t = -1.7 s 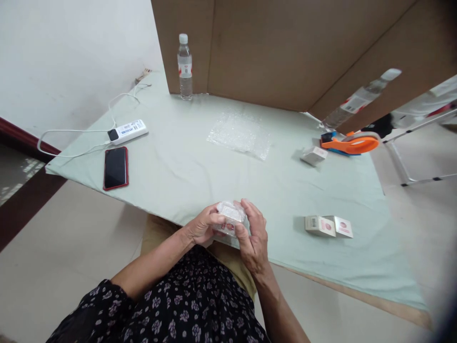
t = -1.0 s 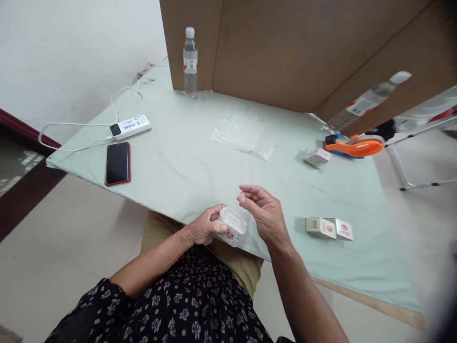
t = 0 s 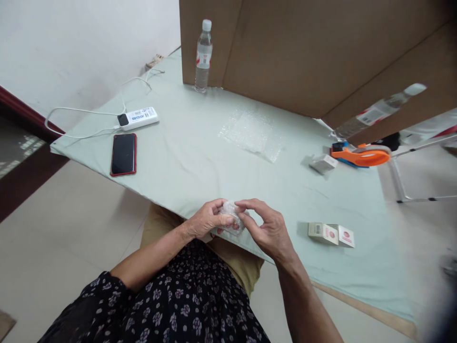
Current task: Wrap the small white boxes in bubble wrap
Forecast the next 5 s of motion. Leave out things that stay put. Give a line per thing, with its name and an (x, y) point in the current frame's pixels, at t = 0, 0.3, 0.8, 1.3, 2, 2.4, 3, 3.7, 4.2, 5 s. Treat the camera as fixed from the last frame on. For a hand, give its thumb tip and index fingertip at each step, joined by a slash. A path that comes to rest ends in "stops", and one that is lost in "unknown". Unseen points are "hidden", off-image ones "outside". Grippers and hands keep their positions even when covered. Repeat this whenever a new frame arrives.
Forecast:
small white box in bubble wrap: (230, 218) (230, 217) (237, 210) (247, 218) (270, 209) (267, 209) (274, 207) (340, 196) (360, 183) (355, 179)
left hand: (237, 219)/(233, 211) (238, 219)/(235, 208) (238, 219)/(237, 203) (243, 234)/(247, 208) (275, 214)/(271, 205) (275, 211)/(266, 206) (280, 207)/(272, 202) (332, 196)/(311, 191) (290, 212)/(290, 197) (299, 216)/(300, 202)
right hand: (242, 212)/(234, 206) (244, 216)/(234, 210) (247, 232)/(239, 224) (246, 240)/(262, 199) (272, 217)/(274, 199) (273, 209)/(270, 197) (268, 220)/(280, 192) (332, 205)/(339, 188) (350, 188)/(362, 179) (382, 180)/(393, 175)

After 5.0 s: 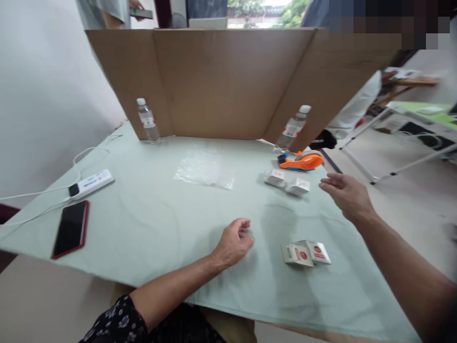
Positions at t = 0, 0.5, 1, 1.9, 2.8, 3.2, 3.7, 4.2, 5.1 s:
small white box with red logo: (297, 254) (297, 254) (297, 254) (297, 254) (297, 254) (297, 254) (297, 254) (280, 252) (198, 244)
clear bubble wrap sheet: (206, 168) (206, 168) (207, 171) (213, 170) (195, 235) (206, 237) (203, 242) stops
left hand: (255, 241)/(253, 224) (305, 304)/(288, 270) (196, 191)/(201, 184) (182, 178)/(185, 166) (160, 200)/(181, 215) (177, 236)/(179, 228) (174, 252)/(174, 240) (163, 261)/(160, 240) (165, 268)/(170, 263)
right hand: (310, 182)/(317, 174) (225, 173)/(224, 171) (235, 166)/(232, 167) (202, 147)/(200, 150) (172, 264)/(177, 267) (229, 249)/(224, 241) (252, 255)/(246, 244) (280, 256)/(273, 242) (200, 249)/(197, 235)

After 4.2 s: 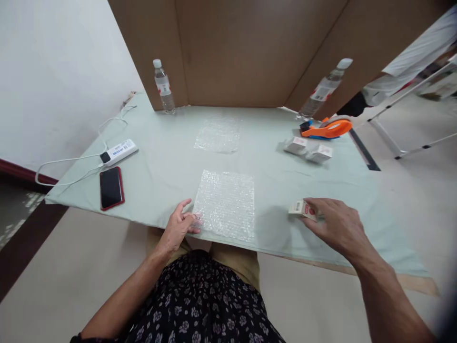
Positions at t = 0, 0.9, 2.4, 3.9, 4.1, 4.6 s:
small white box with red logo: (302, 210) (225, 203) (225, 204) (223, 207) stops
clear bubble wrap sheet: (226, 205) (226, 204) (226, 195) (228, 196) stops
left hand: (198, 213)/(190, 200) (199, 220)/(201, 216) (199, 217)/(203, 212) (221, 204)/(220, 210) stops
right hand: (302, 213)/(296, 202) (227, 207)/(224, 196) (228, 220)/(226, 221) (228, 205)/(229, 209) (229, 204)/(230, 208) (234, 203)/(233, 205)

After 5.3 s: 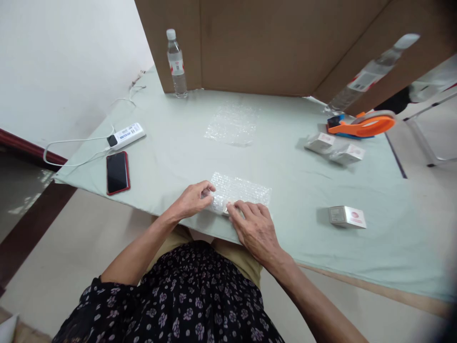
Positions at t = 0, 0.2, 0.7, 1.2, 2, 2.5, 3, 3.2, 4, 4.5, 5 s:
left hand: (214, 198)/(217, 192) (213, 197)/(216, 194) (211, 203)/(200, 200) (218, 205)/(205, 205) (221, 208)/(218, 207) (223, 207)/(219, 206) (224, 206)/(219, 205) (219, 204)/(217, 199) (215, 209)/(213, 210) (219, 204)/(211, 190) (222, 203)/(219, 204)

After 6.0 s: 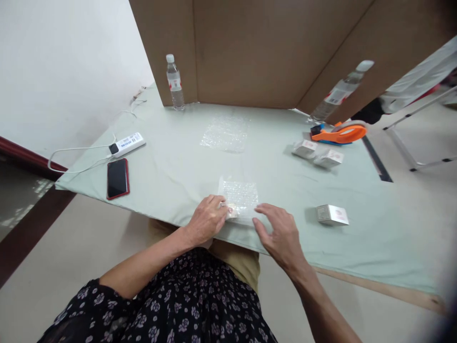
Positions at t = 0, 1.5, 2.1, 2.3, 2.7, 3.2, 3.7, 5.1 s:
left hand: (226, 212)/(229, 211) (225, 214)/(233, 211) (225, 215)/(238, 210) (226, 216)/(237, 213) (227, 215)/(236, 213) (224, 211)/(230, 211) (224, 212)/(234, 198) (230, 211)/(233, 207)
right hand: (255, 217)/(254, 210) (252, 218)/(257, 203) (247, 210)/(256, 219) (248, 208)/(255, 215) (242, 204)/(248, 194) (237, 203)/(249, 186) (235, 212)/(237, 189) (241, 195)/(242, 202)

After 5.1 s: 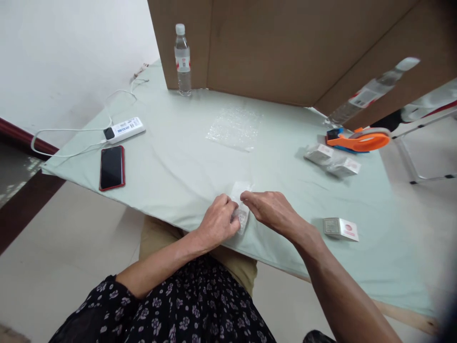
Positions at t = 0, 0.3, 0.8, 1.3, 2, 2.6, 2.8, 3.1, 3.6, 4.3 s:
clear bubble wrap sheet: (239, 207) (240, 207) (240, 206) (242, 205) (242, 206) (243, 207) (242, 208) (242, 208) (235, 212) (234, 215)
left hand: (234, 216)/(237, 212) (233, 217)/(241, 208) (234, 216)/(240, 212) (235, 216)/(246, 205) (235, 217)/(247, 209) (234, 218)/(244, 209) (234, 217)/(245, 206) (234, 216)/(244, 210) (233, 211)/(234, 193) (228, 213)/(234, 208)
right hand: (247, 201)/(247, 208) (242, 202)/(239, 205) (249, 197)/(252, 195) (243, 189)/(248, 193) (238, 193)/(246, 198) (242, 191)/(244, 196) (244, 191)/(246, 197) (244, 190)/(242, 196) (240, 202)/(233, 200) (234, 227)/(238, 205)

